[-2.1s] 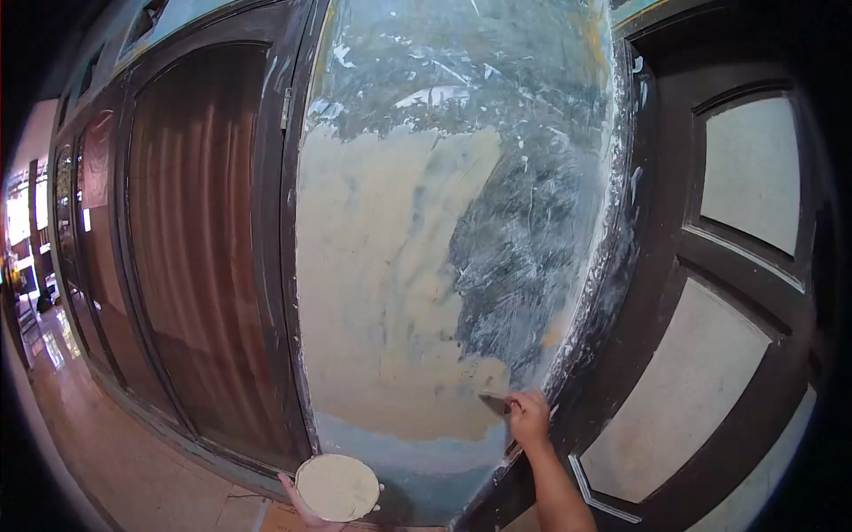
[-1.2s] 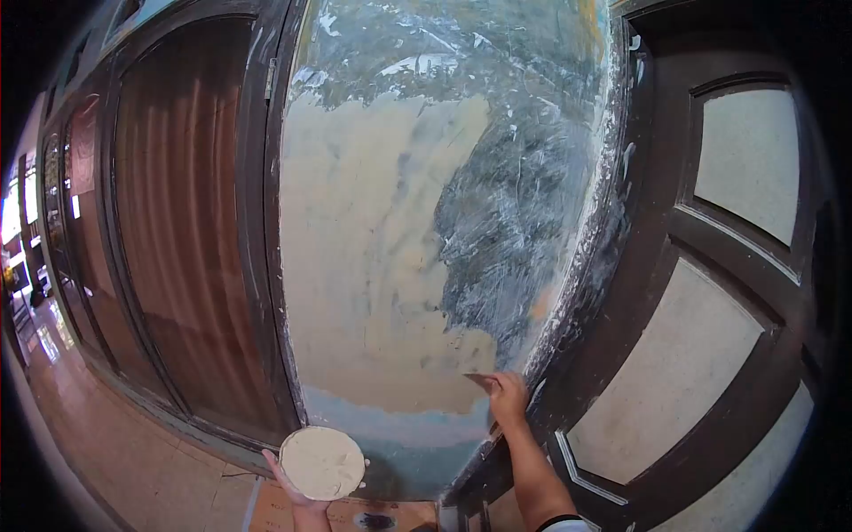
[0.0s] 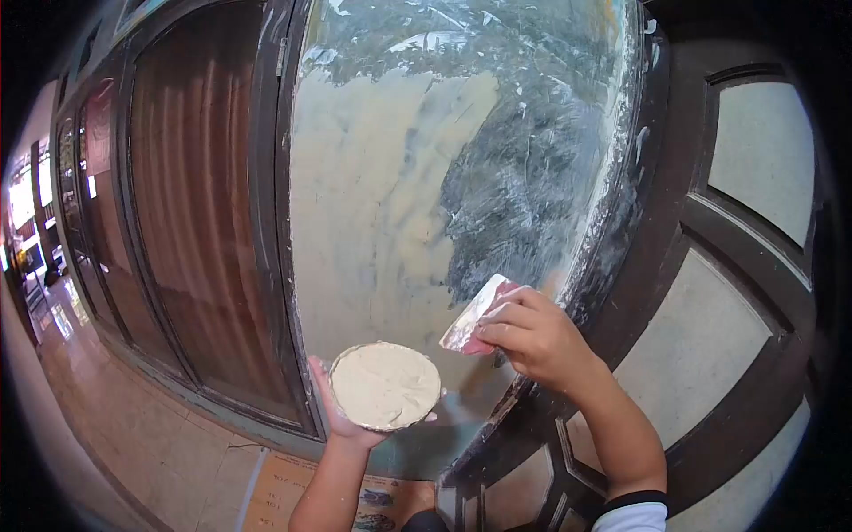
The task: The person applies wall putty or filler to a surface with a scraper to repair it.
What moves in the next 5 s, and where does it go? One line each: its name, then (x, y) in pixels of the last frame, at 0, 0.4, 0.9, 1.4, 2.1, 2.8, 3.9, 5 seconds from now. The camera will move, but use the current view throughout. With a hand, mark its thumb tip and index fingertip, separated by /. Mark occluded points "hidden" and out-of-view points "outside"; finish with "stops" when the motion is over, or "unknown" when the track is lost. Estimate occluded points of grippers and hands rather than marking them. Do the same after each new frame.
round tub of cream putty: (385, 386) (394, 372) (401, 374) (413, 383) (317, 409) (316, 408) (306, 408) (303, 424)
red plastic scraper: (478, 319) (478, 323) (478, 321) (478, 311) (474, 343) (492, 347) stops
left hand: (308, 359)/(393, 341) (314, 336)/(409, 320) (319, 335)/(411, 315) (330, 346)/(406, 326) (250, 396)/(308, 363) (250, 402)/(303, 365) (243, 405)/(291, 367) (241, 420)/(286, 382)
right hand: (503, 341)/(485, 336) (504, 350)/(486, 342) (504, 347)/(485, 338) (504, 339)/(488, 328) (486, 341)/(485, 334) (488, 347)/(505, 340) (489, 354)/(505, 349) (483, 357)/(499, 349)

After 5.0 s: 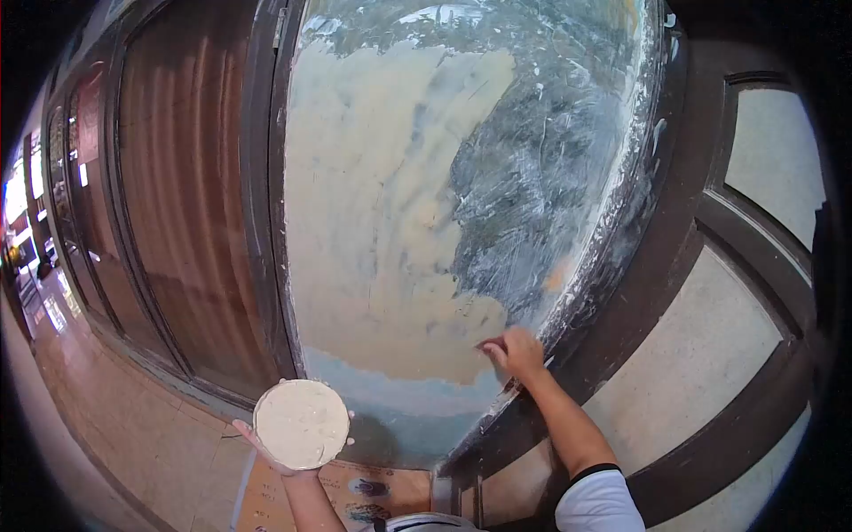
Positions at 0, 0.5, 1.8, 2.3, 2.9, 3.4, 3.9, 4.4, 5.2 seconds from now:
round tub of cream putty: (301, 424) (302, 424) (377, 407) (309, 407) (338, 416) (330, 429) (333, 438) (337, 440) (358, 439)
red plastic scraper: (493, 343) (505, 336) (447, 401) (407, 411) (408, 445) (414, 461) (405, 469) (401, 474) (445, 450)
left hand: (234, 421)/(281, 379) (236, 422)/(284, 380) (331, 380)/(381, 376) (263, 373)/(323, 373) (281, 372)/(356, 383) (275, 378)/(345, 394) (281, 382)/(349, 401) (287, 388)/(351, 404) (308, 391)/(373, 406)
right hand: (487, 348)/(503, 340) (498, 341)/(515, 334) (442, 377)/(430, 391) (417, 403)/(418, 402) (423, 472)/(403, 455) (423, 493)/(407, 481) (411, 498)/(394, 487) (400, 503)/(390, 493) (465, 467)/(458, 458)

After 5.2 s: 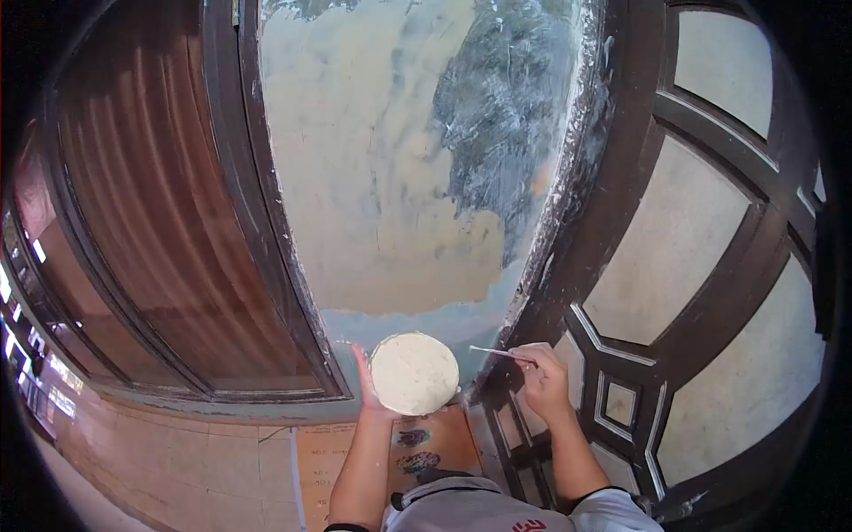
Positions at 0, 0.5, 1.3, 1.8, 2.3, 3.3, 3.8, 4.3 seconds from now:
round tub of cream putty: (414, 374) (401, 356) (380, 352) (384, 351) (386, 353) (394, 356) stops
red plastic scraper: (499, 352) (502, 244) (487, 210) (483, 225) (491, 221) (500, 226) (486, 246) (487, 233)
left hand: (351, 346)/(417, 337) (337, 338)/(398, 321) (317, 340)/(370, 319) (322, 339)/(372, 317) (321, 343)/(371, 318) (329, 346)/(378, 321) stops
right hand: (521, 363)/(513, 356) (493, 246)/(514, 230) (476, 216)/(495, 202) (475, 228)/(494, 212) (477, 229)/(495, 213) (487, 228)/(507, 220) (478, 248)/(496, 236) (474, 244)/(491, 232)

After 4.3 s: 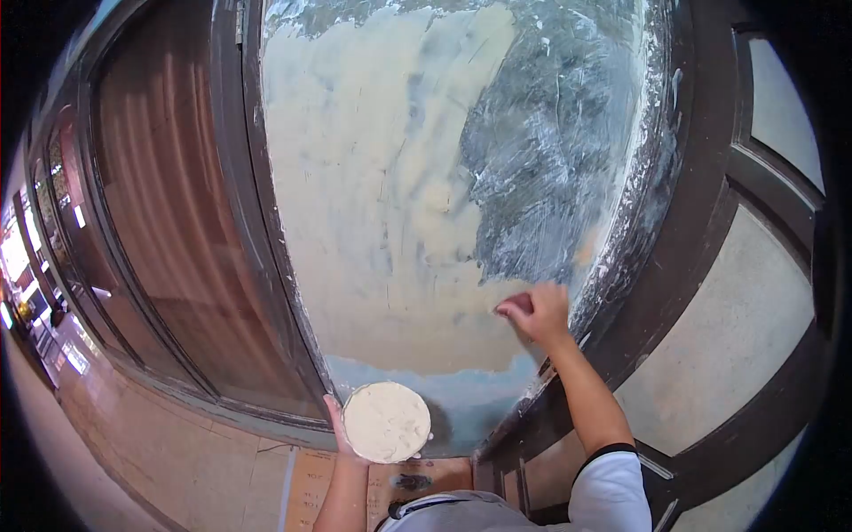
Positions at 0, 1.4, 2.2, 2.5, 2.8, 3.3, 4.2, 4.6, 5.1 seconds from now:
round tub of cream putty: (386, 422) (385, 423) (394, 426) (402, 411) (399, 417) (375, 436) (333, 440) stops
red plastic scraper: (515, 305) (515, 277) (519, 265) (457, 392) (457, 398) (444, 420) (406, 469) (392, 473) (398, 469)
left hand: (321, 396)/(376, 386) (318, 398)/(370, 385) (328, 397)/(379, 383) (343, 386)/(395, 373) (348, 393)/(395, 380) (321, 405)/(377, 398) (265, 406)/(341, 403) (273, 401)/(345, 404) (277, 403)/(349, 409)
right hand: (499, 316)/(520, 304) (505, 275)/(532, 267) (509, 258)/(533, 254) (443, 364)/(440, 362) (448, 377)/(447, 377) (440, 395)/(439, 402) (434, 497)/(405, 488) (413, 501)/(388, 491) (412, 497)/(392, 487)

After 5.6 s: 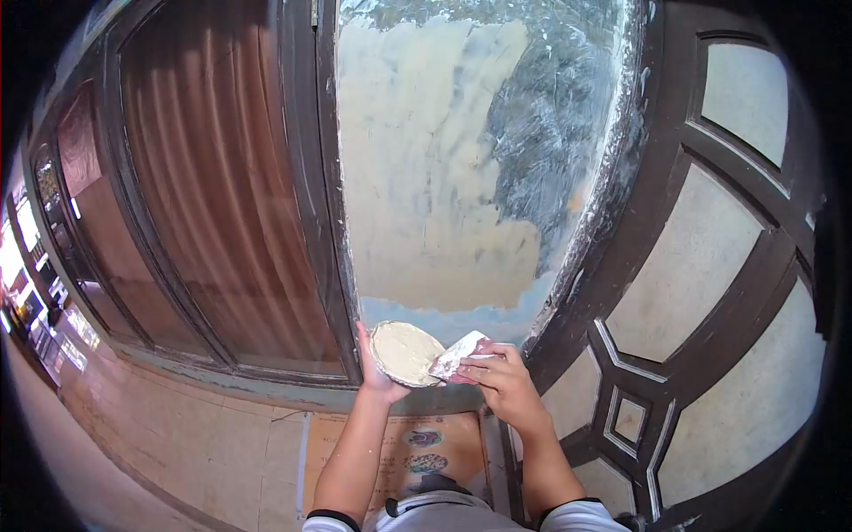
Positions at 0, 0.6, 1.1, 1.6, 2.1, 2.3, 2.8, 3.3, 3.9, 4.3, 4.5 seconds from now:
round tub of cream putty: (407, 354) (424, 354) (396, 334) (400, 328) (401, 324) (401, 326) (401, 325) (403, 325) (406, 326) stops
red plastic scraper: (461, 356) (483, 331) (496, 258) (499, 246) (496, 256) (505, 242) (499, 256) (510, 247) (501, 251) (510, 238) (495, 264)
left hand: (354, 324)/(416, 323) (369, 327)/(435, 320) (337, 317)/(401, 298) (346, 315)/(400, 295) (347, 311)/(402, 292) (346, 317)/(397, 290) (347, 314)/(397, 292) (350, 313)/(401, 291) (352, 315)/(402, 293) (353, 320)/(404, 299) (351, 322)/(400, 300)
right hand: (476, 381)/(461, 371) (507, 344)/(496, 334) (491, 257)/(506, 248) (493, 243)/(506, 239) (492, 253)/(505, 246) (499, 239)/(513, 234) (494, 255)/(507, 245) (503, 248)/(516, 242) (498, 250)/(510, 246) (504, 235)/(517, 232) (493, 262)/(504, 257)

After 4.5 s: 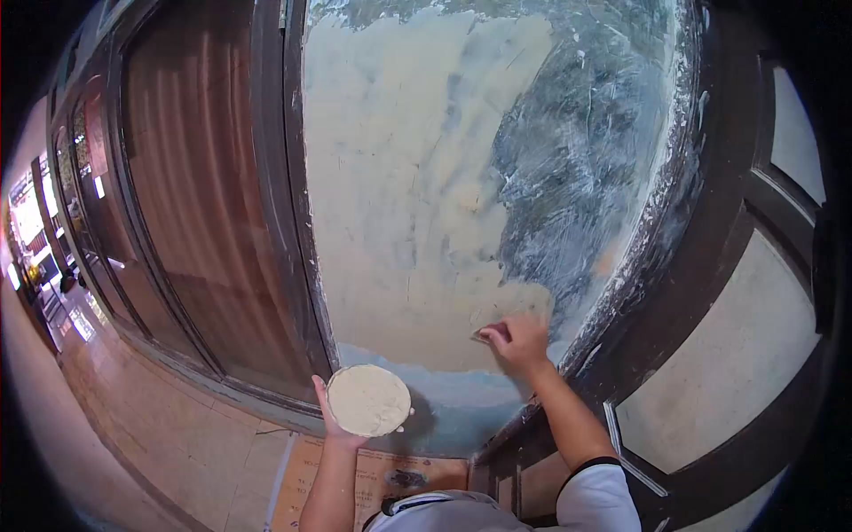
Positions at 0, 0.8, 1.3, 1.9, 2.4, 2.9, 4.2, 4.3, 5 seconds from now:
round tub of cream putty: (367, 400) (363, 404) (364, 404) (363, 405) (364, 402) (368, 401) (348, 416) (344, 417) (374, 432)
red plastic scraper: (491, 332) (476, 339) (483, 345) (526, 296) (541, 292) (531, 290) (541, 297) (560, 285) (444, 435)
left hand: (308, 378)/(367, 362) (305, 381)/(367, 366) (303, 382)/(367, 365) (305, 382)/(364, 368) (306, 382)/(368, 366) (310, 379)/(373, 364) (287, 394)/(347, 376) (287, 388)/(354, 378) (323, 399)/(376, 393)
right hand: (489, 329)/(504, 325) (473, 339)/(484, 335) (482, 344)/(493, 340) (513, 297)/(527, 298) (537, 284)/(552, 292) (520, 287)/(536, 293) (535, 291)/(552, 292) (559, 272)/(577, 276) (441, 414)/(430, 417)

